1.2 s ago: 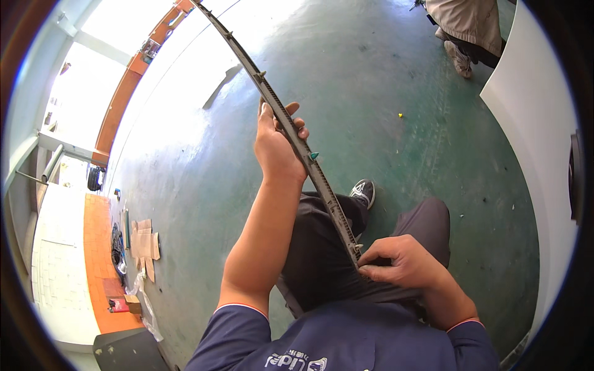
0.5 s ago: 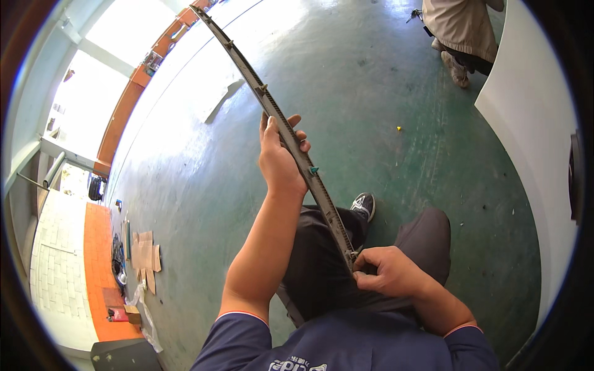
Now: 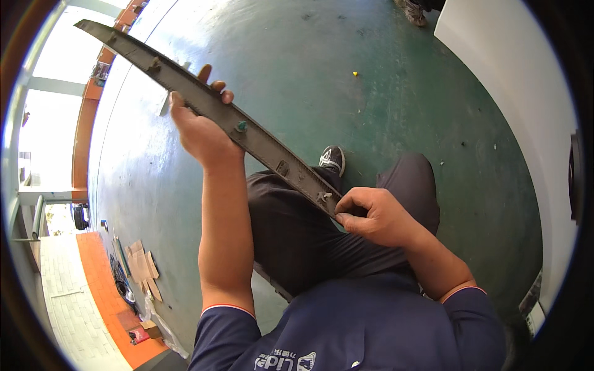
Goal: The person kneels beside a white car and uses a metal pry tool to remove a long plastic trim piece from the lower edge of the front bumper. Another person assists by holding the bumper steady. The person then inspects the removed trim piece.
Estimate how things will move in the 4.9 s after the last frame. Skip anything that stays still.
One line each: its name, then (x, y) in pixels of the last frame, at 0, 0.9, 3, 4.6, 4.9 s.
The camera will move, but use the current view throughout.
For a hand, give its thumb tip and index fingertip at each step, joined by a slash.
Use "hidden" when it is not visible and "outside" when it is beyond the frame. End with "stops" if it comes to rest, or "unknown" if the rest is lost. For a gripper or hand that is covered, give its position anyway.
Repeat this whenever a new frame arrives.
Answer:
right hand: (342, 218)/(342, 213) (343, 215)/(347, 209) (354, 195)/(353, 190) (496, 133)/(492, 131) (495, 144)/(498, 136)

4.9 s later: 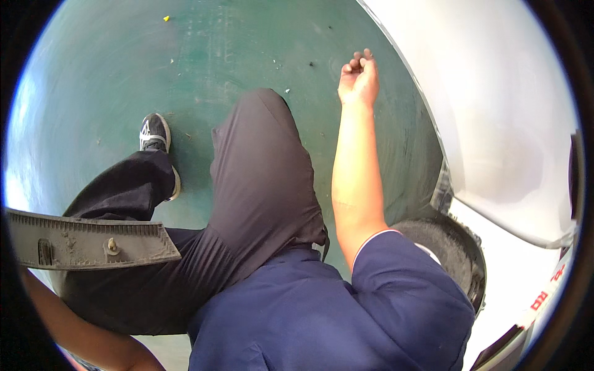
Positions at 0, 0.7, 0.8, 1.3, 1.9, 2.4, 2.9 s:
right hand: (366, 62)/(369, 53) (415, 109)/(419, 101) (395, 99)/(397, 90) (206, 34)/(179, 43) (175, 79)/(171, 89) outside/(183, 15) unknown

